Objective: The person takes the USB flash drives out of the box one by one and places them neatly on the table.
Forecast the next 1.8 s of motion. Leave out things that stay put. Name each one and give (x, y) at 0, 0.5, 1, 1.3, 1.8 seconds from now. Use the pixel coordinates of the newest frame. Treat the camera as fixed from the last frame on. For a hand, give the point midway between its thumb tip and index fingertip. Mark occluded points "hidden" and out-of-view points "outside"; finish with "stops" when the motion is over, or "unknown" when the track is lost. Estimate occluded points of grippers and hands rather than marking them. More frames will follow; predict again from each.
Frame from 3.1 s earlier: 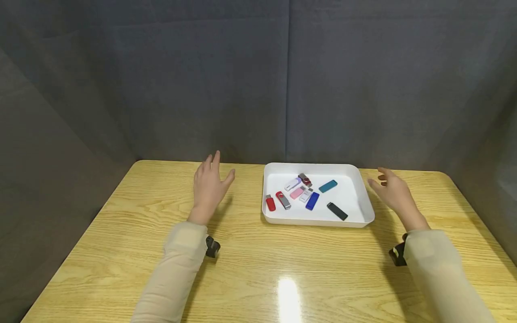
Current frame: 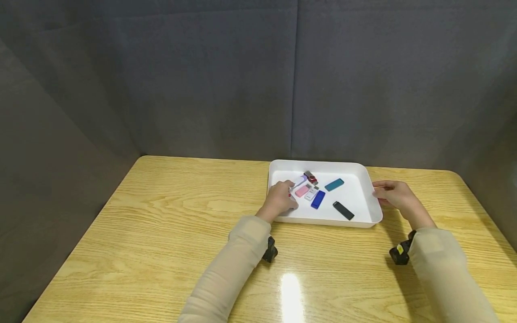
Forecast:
red and silver swivel USB drive: hidden (295, 201) (295, 198) (296, 195) (278, 183)
left hand: (294, 193) (297, 198) (299, 194) (296, 189) (279, 176)

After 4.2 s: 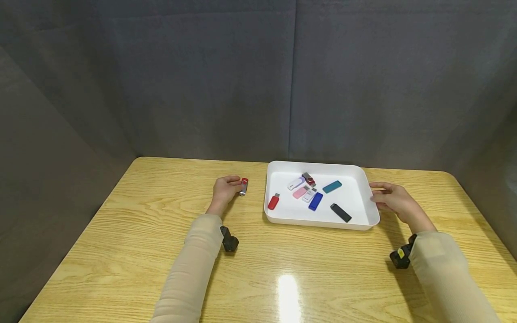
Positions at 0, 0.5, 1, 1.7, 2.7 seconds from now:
left hand: (244, 181) (244, 181) (245, 176) (267, 173) (287, 185)

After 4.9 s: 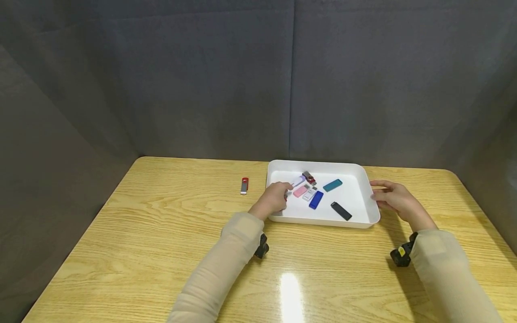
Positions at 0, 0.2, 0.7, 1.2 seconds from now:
plain red USB drive: (285, 196) (286, 196) (288, 198) (284, 186)
left hand: (286, 194) (288, 195) (291, 193) (287, 181)

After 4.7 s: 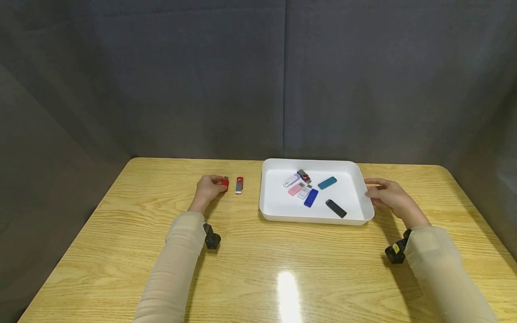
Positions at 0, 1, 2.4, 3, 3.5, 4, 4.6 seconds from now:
left hand: (227, 181) (230, 170) (301, 191) (306, 192) (309, 194) (310, 197) (305, 197)

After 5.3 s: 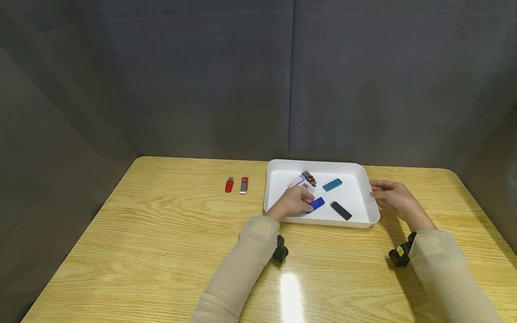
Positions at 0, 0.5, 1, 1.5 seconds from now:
dark blue USB drive: (317, 204) (315, 202) (307, 192) (296, 181)
left hand: (311, 202) (311, 201) (305, 190) (296, 180)

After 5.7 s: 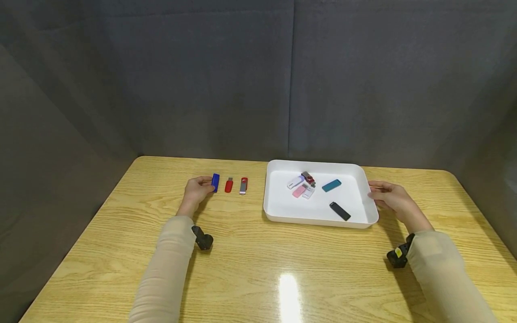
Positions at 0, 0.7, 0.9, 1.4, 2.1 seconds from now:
left hand: (217, 182) (216, 181) (215, 181) (214, 182) (232, 168)

